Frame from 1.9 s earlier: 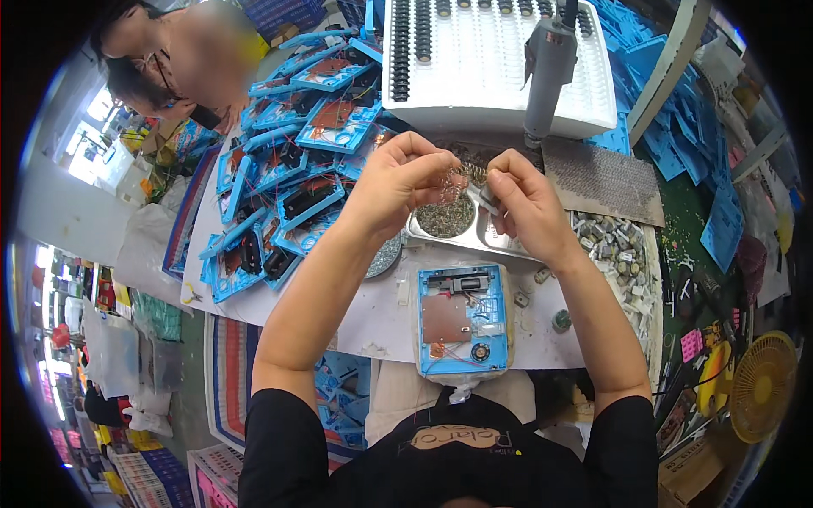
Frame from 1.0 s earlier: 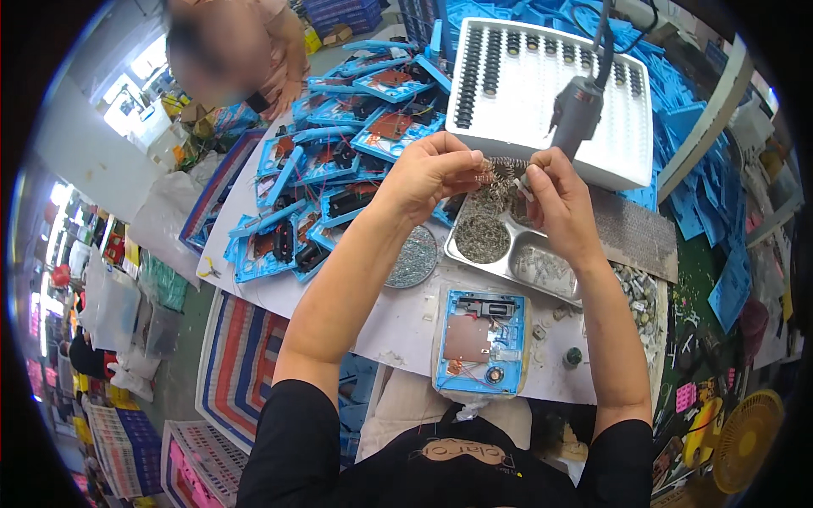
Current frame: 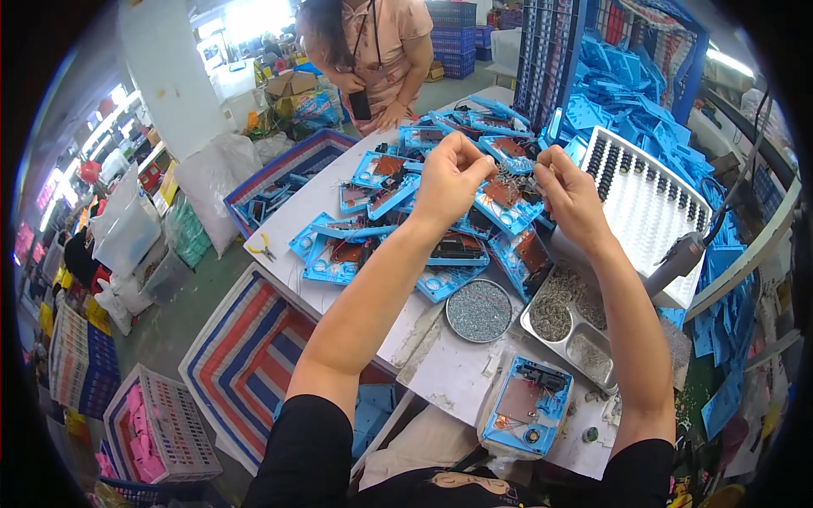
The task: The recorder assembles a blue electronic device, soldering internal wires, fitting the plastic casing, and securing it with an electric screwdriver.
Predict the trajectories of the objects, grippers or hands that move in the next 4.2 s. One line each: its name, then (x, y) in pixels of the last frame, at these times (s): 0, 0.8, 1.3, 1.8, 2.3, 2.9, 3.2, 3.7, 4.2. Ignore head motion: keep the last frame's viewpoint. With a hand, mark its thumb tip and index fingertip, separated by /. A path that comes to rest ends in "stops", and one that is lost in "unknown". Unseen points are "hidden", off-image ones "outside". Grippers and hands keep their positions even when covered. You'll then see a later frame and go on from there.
tangled bunch of metal springs: (518, 183) (563, 267) (548, 185) hidden hidden hidden hidden hidden hidden
small silver motor: hidden hidden (586, 259) (589, 279) (591, 296) (567, 295) (580, 338) (617, 412) (605, 435)
left hand: (490, 160)/(483, 163) (548, 247)/(540, 245) (530, 164)/(520, 162) unknown
right hand: (540, 170)/(542, 171) (584, 262)/(582, 264) (589, 241)/(586, 247) (608, 288)/(605, 293) (599, 285)/(596, 290) (563, 302)/(574, 287) (575, 350)/(590, 332) (606, 424)/(619, 401) (599, 442)/(612, 419)

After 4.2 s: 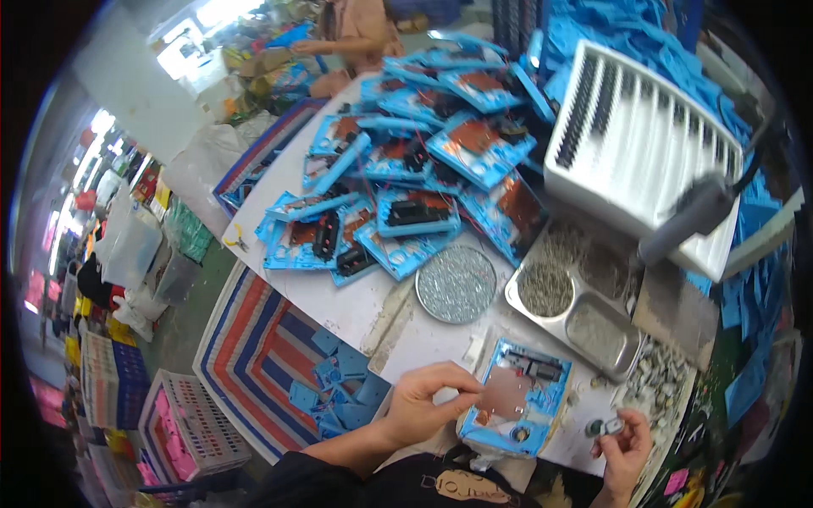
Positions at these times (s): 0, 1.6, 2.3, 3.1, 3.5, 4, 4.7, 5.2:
small silver motor: (612, 427) (548, 425) (549, 437) (562, 430) (590, 403) (553, 390) (548, 398) (548, 398)
left hand: (470, 397)/(474, 386) (522, 434)/(531, 412) (520, 434)/(527, 425) (517, 404)/(525, 389) (526, 390)/(542, 385) (509, 379)/(511, 369) (507, 415)/(516, 336) (439, 354)/(383, 119)
right hand: (604, 435)/(621, 407) (538, 437)/(540, 405) (531, 445)/(546, 428) (546, 436)/(559, 418) (577, 414)/(588, 392) (550, 398)/(557, 385) (545, 425)/(588, 373) (565, 386)/(626, 136)

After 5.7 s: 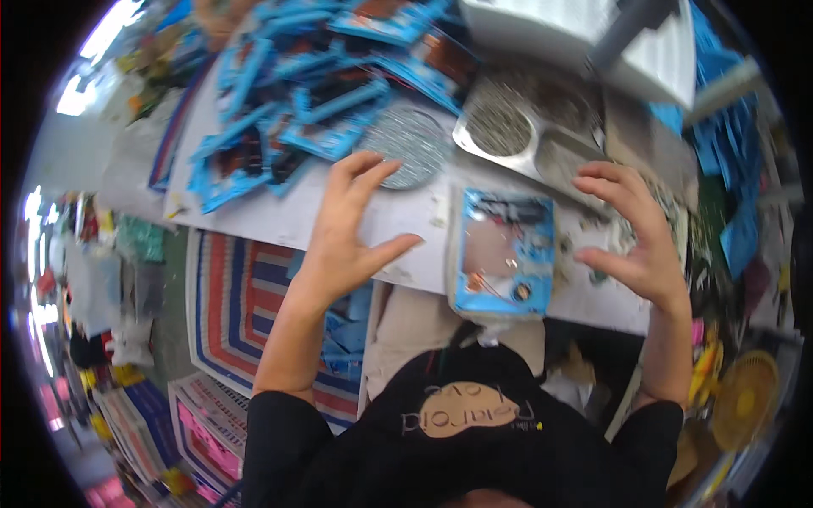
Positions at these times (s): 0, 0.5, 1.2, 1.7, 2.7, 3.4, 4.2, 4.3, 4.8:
black-handled soldering iron: hidden hidden hidden hidden hidden (574, 234) (596, 312) (595, 311) (589, 309)
left hand: (407, 236)/(395, 161) (484, 250)/(486, 235) (490, 244)/(501, 232) (511, 240)/(526, 230) (521, 243)/(525, 236) (526, 242)/(526, 233) (522, 252)/(527, 243) stops
right hand: (581, 259)/(583, 184) (535, 253)/(536, 235) (531, 251)/(534, 237) (510, 274)/(514, 263) (736, 344)/(734, 337) (540, 239)/(560, 193) (578, 308)/(592, 290) (577, 308)/(589, 290) (570, 306)/(583, 288)

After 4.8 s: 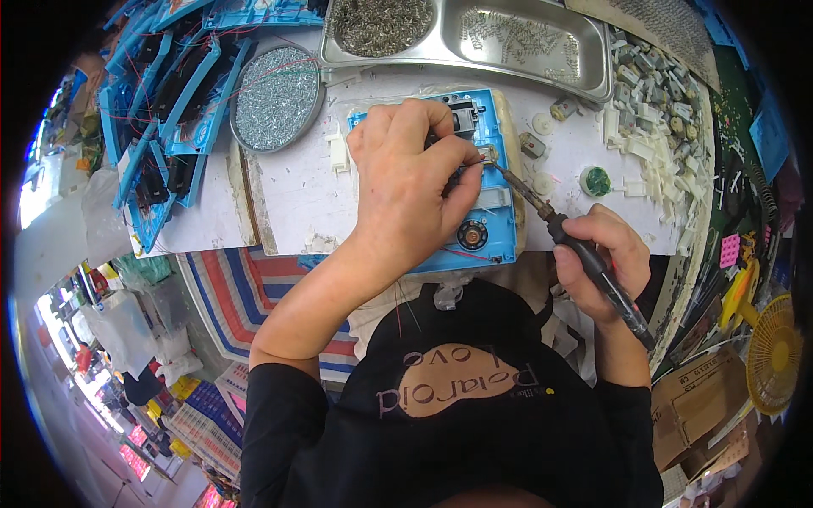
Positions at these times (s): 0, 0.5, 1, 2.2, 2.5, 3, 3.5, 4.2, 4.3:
black-handled soldering iron: (582, 253) (577, 254) (578, 238) (571, 232) (582, 235) (585, 234) stops
right hand: (553, 249)/(569, 221) (553, 248)/(569, 227) (555, 233)/(571, 208) (545, 229)/(559, 203) (555, 232)/(571, 206) (561, 232)/(578, 206) stops

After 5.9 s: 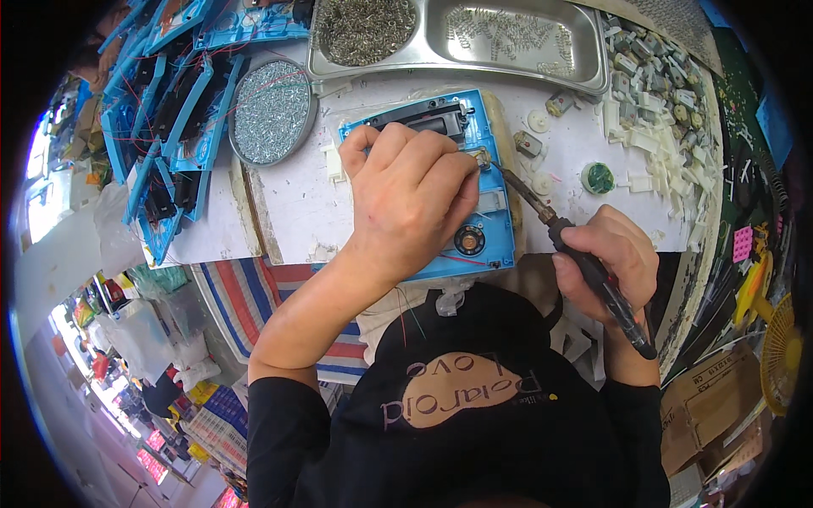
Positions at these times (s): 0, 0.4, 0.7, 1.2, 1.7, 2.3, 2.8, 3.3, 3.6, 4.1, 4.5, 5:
black-handled soldering iron: (581, 257) (571, 256) (568, 257) (592, 260) (594, 253) (592, 255) (593, 253) (614, 240) (610, 243) (603, 240) (606, 243) (600, 246)
left hand: (461, 175)/(469, 164) (462, 176)/(470, 164) (464, 176)/(470, 166) (464, 175)/(469, 166) (462, 177)/(470, 168) (459, 180)/(467, 168) (461, 180)/(467, 168) (400, 198)/(416, 171) (413, 183)/(426, 158) (433, 168)/(441, 154) (436, 196)/(447, 176) (388, 164)/(383, 157)
right hand: (554, 250)/(570, 227) (547, 249)/(558, 230) (545, 250)/(554, 231) (566, 253)/(584, 234) (568, 250)/(586, 230) (567, 248)/(582, 230) (569, 248)/(585, 229) (589, 235)/(609, 212) (584, 239)/(605, 214) (581, 234)/(599, 211) (582, 240)/(600, 215) (574, 241)/(592, 216)

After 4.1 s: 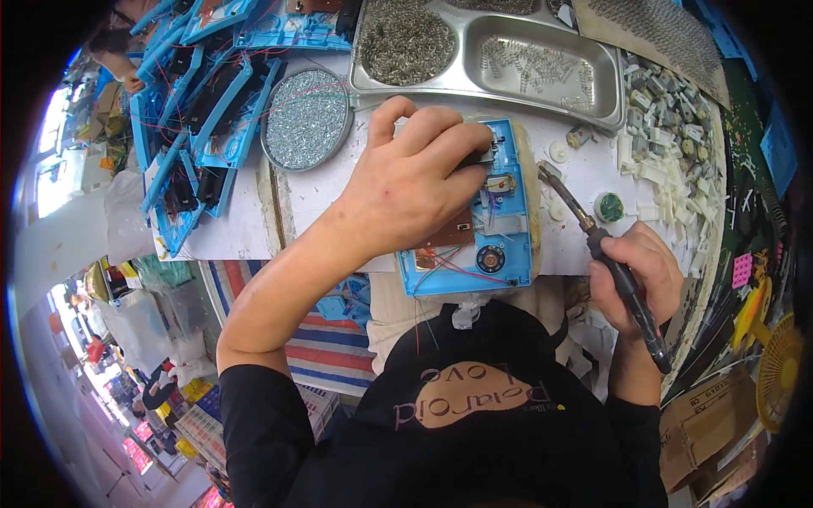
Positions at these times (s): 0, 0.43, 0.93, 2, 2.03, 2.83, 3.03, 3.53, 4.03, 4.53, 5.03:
black-handled soldering iron: (612, 263) (615, 266) (609, 268) (525, 164) (524, 167) (578, 245) (561, 249) (553, 244) (545, 245) (555, 248) (563, 250)
left hand: (461, 189)/(470, 177) (462, 215)/(475, 198) (419, 182)/(416, 175) (460, 181)/(451, 170) (460, 180)/(451, 170) (451, 187)/(441, 182) (451, 188)/(439, 183) (448, 181)/(438, 180) (446, 183)/(438, 180) stops
right hand: (592, 257)/(610, 237) (593, 262)/(611, 240) (586, 263)/(604, 241) (485, 169)/(479, 100) (488, 171)/(483, 105) (556, 250)/(573, 212) (541, 254)/(551, 219) (533, 247)/(543, 216) (527, 245)/(532, 217) (536, 251)/(544, 219) (545, 252)/(552, 221)

